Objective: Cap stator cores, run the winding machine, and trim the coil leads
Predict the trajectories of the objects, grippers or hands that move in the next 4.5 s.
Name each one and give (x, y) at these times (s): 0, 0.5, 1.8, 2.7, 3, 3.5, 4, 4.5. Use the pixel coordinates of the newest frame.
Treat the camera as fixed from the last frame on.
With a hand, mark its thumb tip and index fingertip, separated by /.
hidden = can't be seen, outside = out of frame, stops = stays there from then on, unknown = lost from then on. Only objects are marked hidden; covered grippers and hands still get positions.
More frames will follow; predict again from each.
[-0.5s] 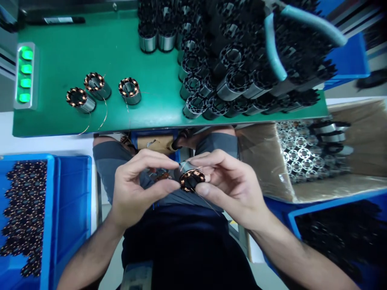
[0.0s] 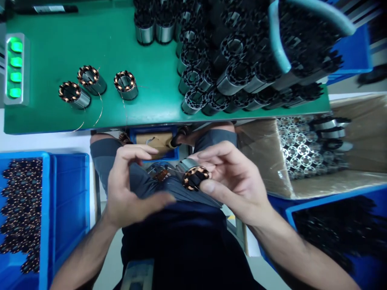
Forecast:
copper-wound stator: (193, 175) (179, 191) (163, 176) (188, 184) (184, 185) (175, 189) (173, 188) (180, 188)
left hand: (179, 187)/(156, 158) (190, 193)/(188, 181) (176, 182)/(184, 175) (185, 189)/(194, 187) (188, 189)/(190, 191) (183, 192)/(185, 181) (177, 189)/(181, 175) (183, 194)/(188, 181)
right hand: (191, 190)/(198, 161) (190, 172)/(196, 176) (175, 181)/(181, 179) (200, 195)/(200, 194) (196, 215)/(201, 204) (217, 185)/(235, 181) (206, 190)/(248, 201) (191, 205)/(225, 208)

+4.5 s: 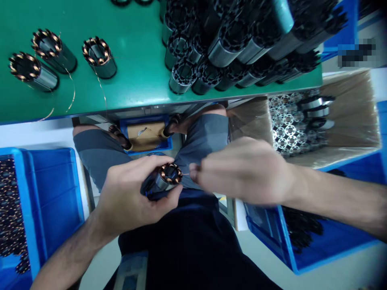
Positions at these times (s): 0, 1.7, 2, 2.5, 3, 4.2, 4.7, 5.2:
copper-wound stator: (169, 176) (108, 167) (125, 171) (123, 175) (112, 163) outside outside hidden
light-blue-handled wire cutters: (282, 13) hidden (169, 175) (164, 175) (151, 167) (154, 151) (149, 152) (143, 152)
left hand: (173, 183)/(176, 168) (124, 161)/(110, 172) (143, 167)/(130, 175) (137, 168)/(125, 178) (110, 160)/(119, 165) outside (10, 267)/(4, 273) outside

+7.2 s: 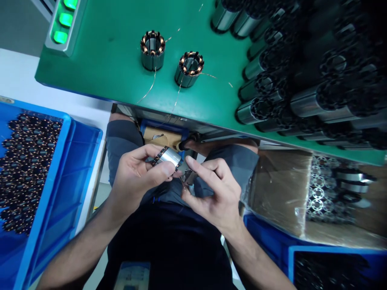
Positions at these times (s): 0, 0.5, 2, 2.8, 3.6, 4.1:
copper-wound stator: (169, 160) (179, 161) hidden hidden hidden hidden
copper-wound stator: (153, 51) (153, 51) (153, 51) (171, 149) (164, 176) (169, 157)
light-blue-handled wire cutters: (189, 175) (194, 173) hidden (196, 184) (199, 192) (187, 181)
left hand: (179, 162)/(174, 161) (191, 169)/(178, 165) outside (178, 147)/(175, 151) (182, 176)/(164, 181) (177, 164)/(169, 165)
right hand: (186, 179)/(182, 155) (184, 178)/(192, 152) unknown

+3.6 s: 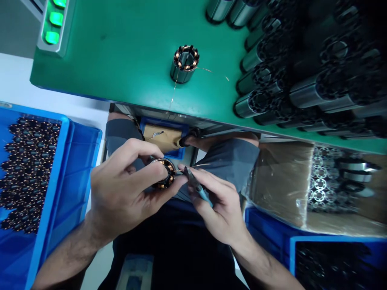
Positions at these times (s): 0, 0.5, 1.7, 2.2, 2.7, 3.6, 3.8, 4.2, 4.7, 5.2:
copper-wound stator: (163, 174) (167, 155) outside outside hidden hidden hidden hidden hidden hidden
copper-wound stator: (184, 64) (184, 64) hidden hidden hidden (182, 153) (175, 169) (174, 173) (166, 165) (187, 158)
light-blue-handled wire cutters: (198, 188) (186, 177) hidden hidden (169, 162) (211, 189) (212, 184) (207, 186) (205, 175) (200, 178)
left hand: (180, 173)/(162, 179) (175, 162)/(167, 163) outside (3, 221)/outside outside (205, 159)/(190, 162) (195, 168)/(181, 171) (190, 172)/(178, 179) (185, 170)/(170, 172) (194, 162)/(186, 165)
right hand: (191, 192)/(174, 169) (183, 180)/(177, 153) unknown

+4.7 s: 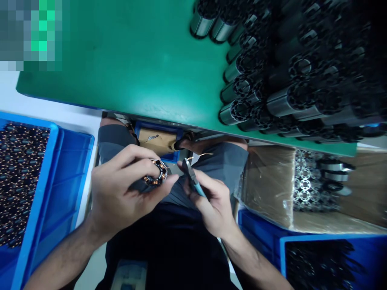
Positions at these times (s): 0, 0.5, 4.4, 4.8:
copper-wound stator: (155, 172) (175, 166) hidden hidden
light-blue-handled wire cutters: (194, 181) (190, 184) (50, 30) hidden
left hand: (174, 178)/(159, 180) (181, 170)/(174, 173) (191, 253)/(196, 227) (238, 238)/(247, 226)
right hand: (190, 191)/(172, 168) (179, 187)/(183, 159) (262, 211)/(270, 202) (264, 213)/(269, 211)

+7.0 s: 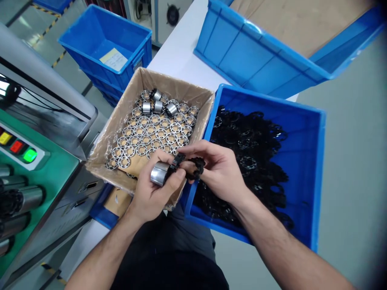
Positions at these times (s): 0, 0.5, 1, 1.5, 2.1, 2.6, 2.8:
pair of steel stator cores: (160, 173) (168, 173) (169, 175) (160, 167) (167, 167) (168, 168) (164, 169)
black plastic end caps: (190, 165) (188, 169) (188, 175) (197, 165) (196, 167) (196, 172) (234, 145)
left hand: (187, 171)/(175, 172) (161, 156)/(175, 150) (169, 158)/(182, 153) (164, 146)/(172, 156) (165, 152)/(178, 155) (172, 156)/(182, 159) (172, 176)/(173, 160)
right hand: (175, 164)/(179, 154) (182, 163)/(175, 160) (183, 166)/(172, 168) (182, 164)/(207, 171) (171, 176)/(172, 158) (173, 176)/(172, 157) (208, 153)/(205, 139)

